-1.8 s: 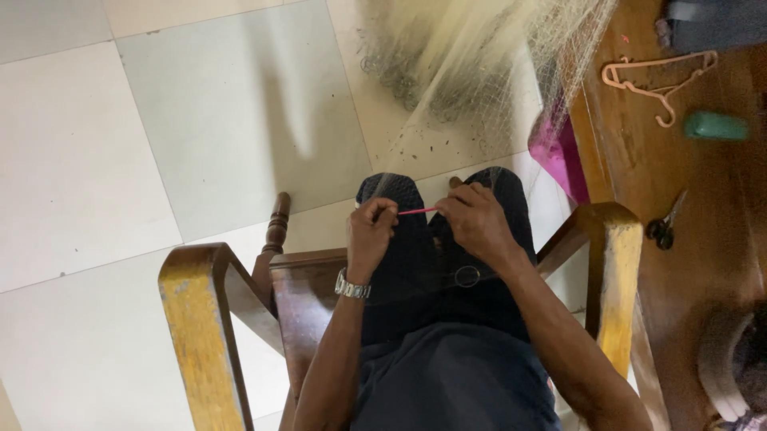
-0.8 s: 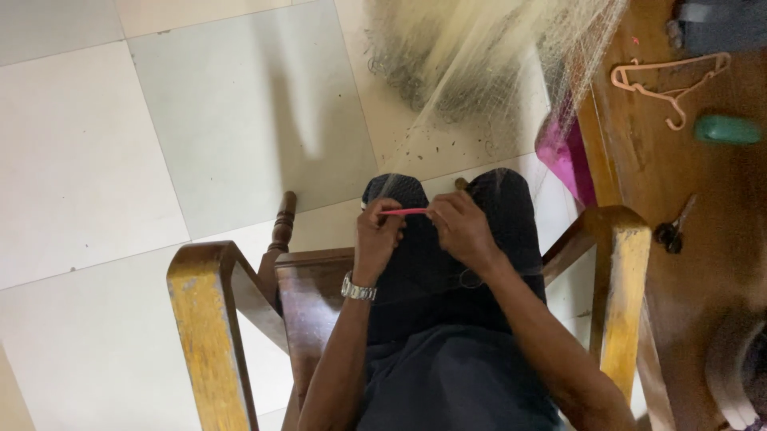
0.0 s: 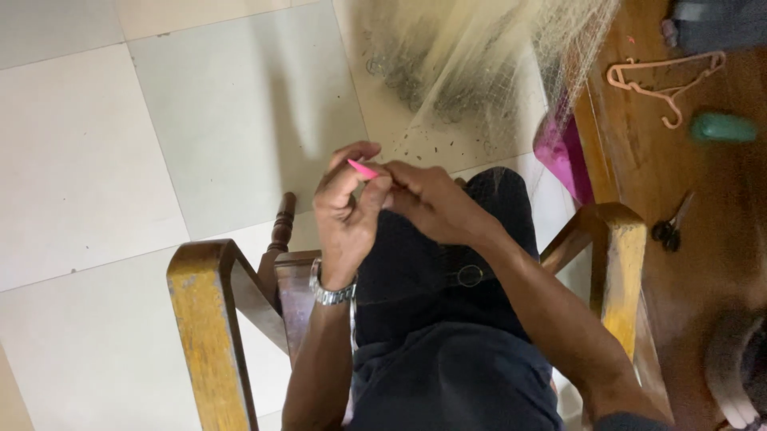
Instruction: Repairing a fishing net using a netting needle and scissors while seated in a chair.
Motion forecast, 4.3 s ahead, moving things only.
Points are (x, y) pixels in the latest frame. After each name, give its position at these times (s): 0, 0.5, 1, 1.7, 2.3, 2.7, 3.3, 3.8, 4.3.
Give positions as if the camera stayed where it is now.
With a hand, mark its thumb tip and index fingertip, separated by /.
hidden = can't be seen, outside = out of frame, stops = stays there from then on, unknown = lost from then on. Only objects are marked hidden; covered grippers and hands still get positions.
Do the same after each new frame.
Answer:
pink netting needle: (369, 172) (464, 39) (453, 35) (286, 332) (364, 232) (443, 206) (432, 203) (397, 202) (386, 211)
pale nylon fishing net: (477, 78) (506, 62) (509, 67) (476, 71) (477, 74) (476, 72) (478, 71) (471, 69) (469, 68)
left hand: (384, 179)/(386, 187) (445, 262)/(444, 255) (443, 259)/(441, 257) (413, 214)/(413, 207) (409, 213)/(414, 214) (409, 208)/(412, 211) (405, 208)/(408, 209) stops
right hand: (383, 193)/(367, 180) (455, 52)/(439, 38) (445, 51)/(422, 39) (328, 299)/(305, 305) (395, 219)/(388, 219) (474, 199)/(463, 203) (457, 195)/(453, 200) (415, 199)/(414, 199) (401, 212)/(401, 207)

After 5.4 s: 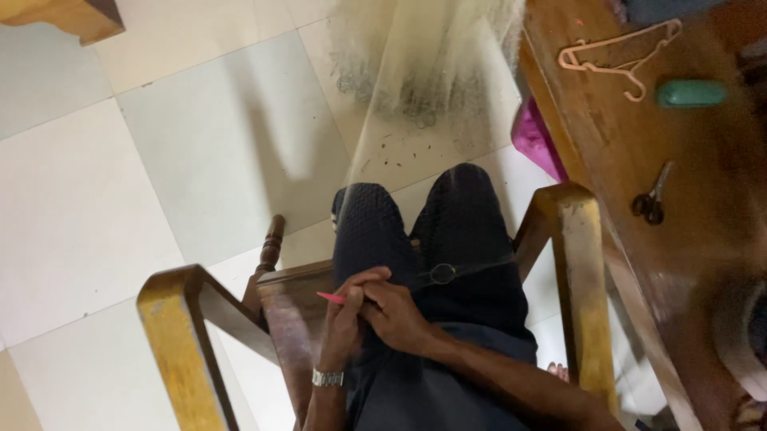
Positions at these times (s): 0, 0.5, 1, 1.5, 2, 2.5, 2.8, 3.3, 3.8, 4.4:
pink netting needle: (334, 299) (286, 278) (327, 273) (321, 267) (311, 283) (314, 289) (315, 288) (302, 298) (335, 309) (335, 299)
black-handled scissors: (653, 196) (653, 196) (627, 216) (693, 240) (402, 281) (388, 247) (389, 248) (488, 254) (636, 185) (582, 255)
left hand: (351, 290)/(375, 275) (312, 261)/(321, 260) (349, 269)/(354, 267) (343, 262)/(347, 265) (332, 276)/(337, 281) (336, 282)/(339, 279) (336, 281)/(339, 278) (326, 295)/(324, 285) (353, 310)/(341, 291) (347, 300)/(342, 305)
right hand: (358, 300)/(356, 303) (669, 212)/(668, 224) (659, 192)/(654, 189) (684, 247)/(660, 220) (429, 296)/(395, 300) (401, 261)/(380, 257) (400, 264)/(379, 256) (491, 281)/(472, 274) (618, 199)/(619, 196) (574, 292)/(596, 252)

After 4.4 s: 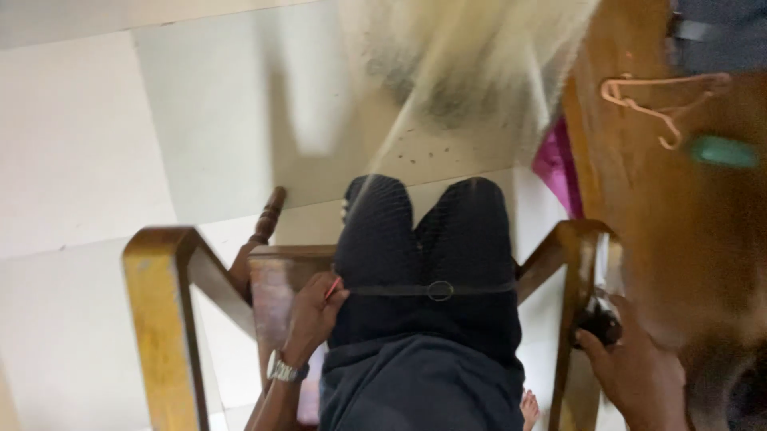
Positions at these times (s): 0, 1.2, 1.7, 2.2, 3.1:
pink netting needle: (332, 289) (326, 290) (279, 292) (275, 301) (263, 325)
pale nylon fishing net: (461, 78) (459, 78) (464, 74) (459, 74) (477, 46)
left hand: (345, 292)/(339, 296) (336, 286)/(330, 303) (285, 313)/(269, 294) (306, 317)/(292, 312) (291, 282)/(296, 272)
right hand: (582, 335)/(612, 299) (408, 318)/(406, 294) (376, 295)/(383, 297) (375, 311)/(378, 319) (499, 352)/(501, 358)

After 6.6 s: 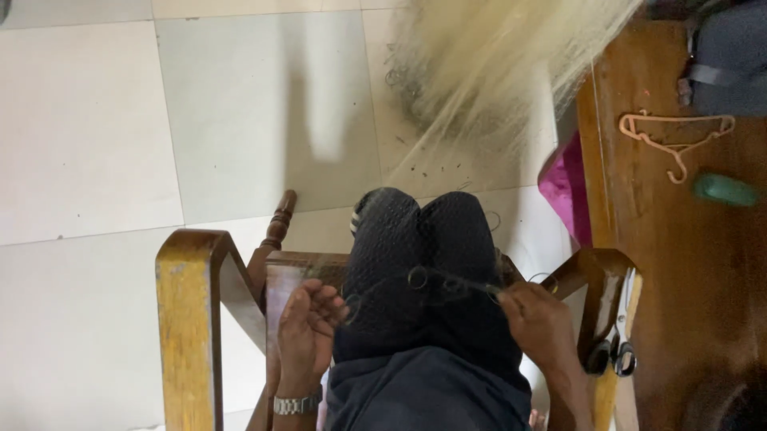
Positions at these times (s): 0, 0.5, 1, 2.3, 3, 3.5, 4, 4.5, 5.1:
pale nylon fishing net: (491, 84) (484, 89) (486, 84) (513, 74) (495, 77) (496, 71) (513, 77) (499, 82) (491, 86)
left hand: (301, 291)/(316, 284) (307, 284)/(323, 278) (335, 296)/(356, 292) (369, 314)/(386, 308) (409, 335)/(432, 350) (407, 276)/(426, 272) (355, 201)/(357, 190) (319, 300)/(327, 294) (325, 312)/(335, 305)

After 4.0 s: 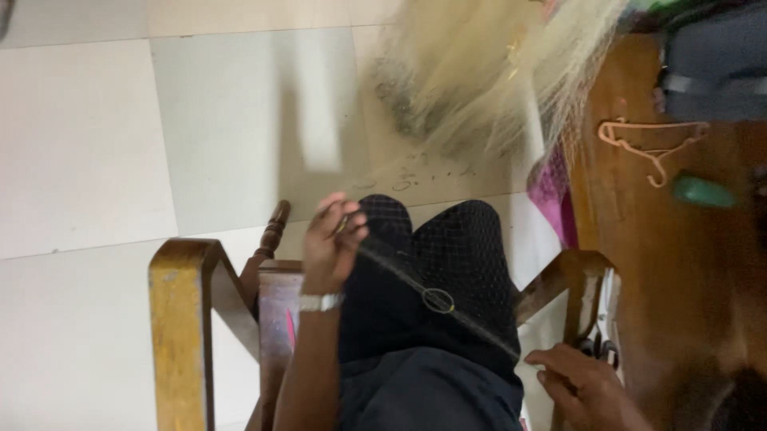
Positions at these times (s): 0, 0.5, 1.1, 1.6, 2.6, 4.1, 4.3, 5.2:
pale nylon fishing net: (485, 90) (475, 94) (464, 98) (453, 114) (464, 109) stops
left hand: (339, 209)/(342, 198) (306, 306)/(314, 300) (311, 317)/(321, 311) (288, 305)/(292, 307) (317, 301)/(321, 303) (309, 231)/(309, 226) (344, 242)/(336, 220) (381, 375)/(379, 379)
right hand: (537, 375)/(522, 362) (546, 364)/(531, 352) (628, 410)/(596, 334) (535, 350)/(534, 335) (504, 318)/(497, 318) (511, 356)/(510, 355) (495, 360)/(493, 364) (502, 301)/(510, 277)

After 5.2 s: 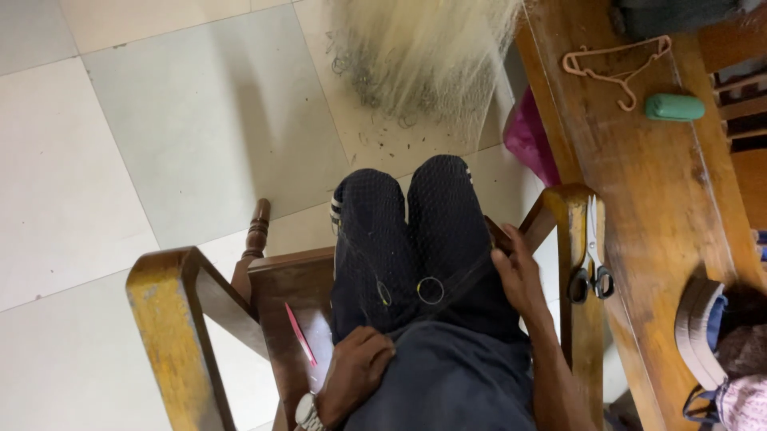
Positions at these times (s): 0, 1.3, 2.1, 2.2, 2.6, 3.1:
pale nylon fishing net: (422, 72) (437, 67) (432, 47) (436, 44) (451, 64) (446, 70)
left hand: (393, 348)/(392, 353) (421, 313)/(419, 315) (427, 299)/(426, 302) (430, 300)/(428, 303) (451, 321)/(453, 322) (364, 269)/(389, 270)
right hand: (497, 253)/(502, 228) (505, 295)/(505, 293) (506, 279)/(499, 282) (507, 274)/(501, 279) (423, 287)/(418, 256) (406, 310)/(393, 308)

